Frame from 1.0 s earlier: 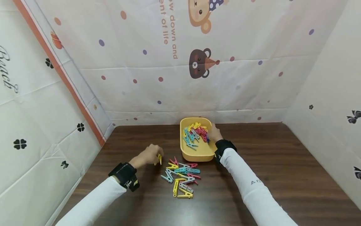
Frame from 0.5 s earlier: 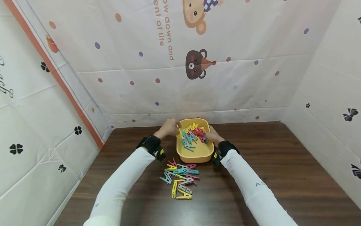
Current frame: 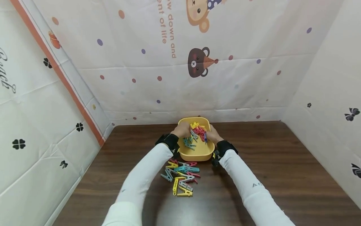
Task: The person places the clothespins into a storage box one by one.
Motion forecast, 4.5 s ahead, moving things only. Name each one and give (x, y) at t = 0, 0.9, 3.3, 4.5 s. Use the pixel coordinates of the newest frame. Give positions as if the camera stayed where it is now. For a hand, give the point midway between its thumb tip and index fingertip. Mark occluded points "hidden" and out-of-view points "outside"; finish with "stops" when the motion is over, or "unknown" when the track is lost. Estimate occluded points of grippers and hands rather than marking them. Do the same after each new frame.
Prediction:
light blue clothespin: (168, 176) (168, 176) (167, 181) (190, 115)
left hand: (189, 136) (170, 173) (166, 186) (191, 119)

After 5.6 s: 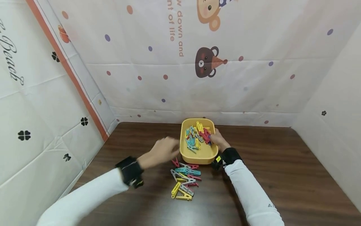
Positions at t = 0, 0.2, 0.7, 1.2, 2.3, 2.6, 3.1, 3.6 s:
left hand: (181, 150) (172, 169) (174, 169) (174, 167) unknown

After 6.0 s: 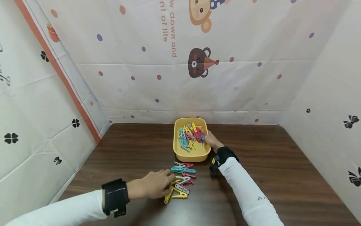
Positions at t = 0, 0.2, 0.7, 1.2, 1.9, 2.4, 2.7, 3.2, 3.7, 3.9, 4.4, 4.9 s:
yellow clothespin: (169, 195) (168, 200) (166, 196) (175, 165) (186, 126) hidden hidden hidden hidden hidden hidden hidden
gray clothespin: (183, 189) (183, 189) (183, 189) (183, 189) (183, 189) (183, 189) (183, 189) (183, 189) (185, 192) (187, 173) (188, 141) (190, 115)
left hand: (174, 190) (177, 191) (173, 200) unknown

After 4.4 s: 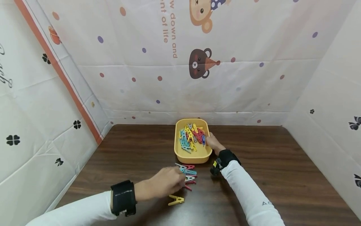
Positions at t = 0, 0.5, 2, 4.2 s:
gray clothespin: (189, 143) (190, 117) hidden hidden
left hand: (182, 187) (193, 114) (176, 204) (194, 122)

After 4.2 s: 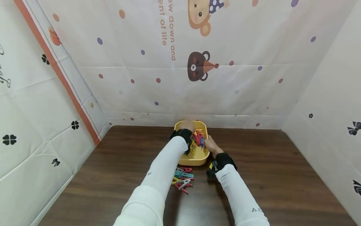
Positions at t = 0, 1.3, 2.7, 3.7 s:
left hand: (192, 125) (187, 193) (191, 126) (186, 169)

